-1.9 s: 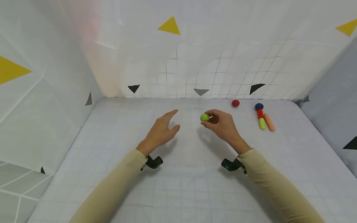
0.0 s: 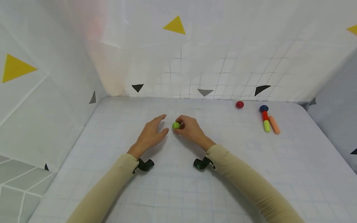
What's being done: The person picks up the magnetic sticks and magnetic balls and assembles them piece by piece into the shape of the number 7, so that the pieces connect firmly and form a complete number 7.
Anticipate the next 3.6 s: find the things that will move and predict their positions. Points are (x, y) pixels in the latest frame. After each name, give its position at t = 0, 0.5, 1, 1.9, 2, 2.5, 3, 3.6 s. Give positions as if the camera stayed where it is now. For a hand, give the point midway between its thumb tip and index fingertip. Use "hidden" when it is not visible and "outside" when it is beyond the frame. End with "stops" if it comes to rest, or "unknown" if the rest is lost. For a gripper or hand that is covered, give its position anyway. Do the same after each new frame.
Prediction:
left hand: (171, 121) (180, 124) (180, 125) (177, 124) stops
right hand: (179, 127) (187, 125) (195, 127) (199, 130) (200, 130) (203, 128) (208, 126) (218, 122)

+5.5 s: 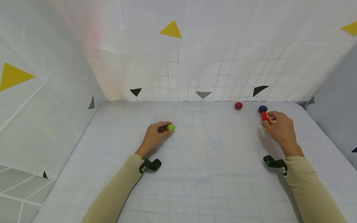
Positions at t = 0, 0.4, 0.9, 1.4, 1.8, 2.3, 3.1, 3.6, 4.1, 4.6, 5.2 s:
yellow-green magnetic stick: (266, 126) (266, 125) (265, 125) (265, 125) (263, 124) (263, 123) (261, 120) (250, 118) (240, 116) (231, 116) (219, 119)
right hand: (269, 118) (268, 123) (268, 125) (267, 125) (267, 125) (269, 124) (265, 121) (254, 119) (244, 117) (235, 117) (223, 119)

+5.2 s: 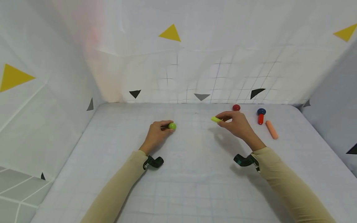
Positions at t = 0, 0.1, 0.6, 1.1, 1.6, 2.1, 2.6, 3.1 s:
yellow-green magnetic stick: (217, 120) (214, 120) (206, 122) (198, 123) (191, 126) (187, 126) (184, 127) (181, 128)
right hand: (221, 120) (219, 121) (209, 122) (202, 124) (195, 127) (190, 127) (188, 128) (185, 128)

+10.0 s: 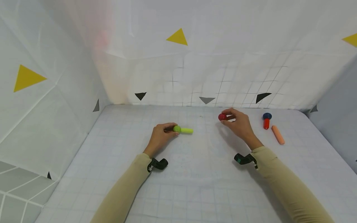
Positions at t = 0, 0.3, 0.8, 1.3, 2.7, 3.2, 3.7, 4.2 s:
red magnetic ball: (222, 116) (220, 118) (216, 119) (213, 122) (199, 129) stops
right hand: (226, 117) (224, 118) (220, 119) (215, 123) (202, 129) (200, 131) (204, 129) (216, 126)

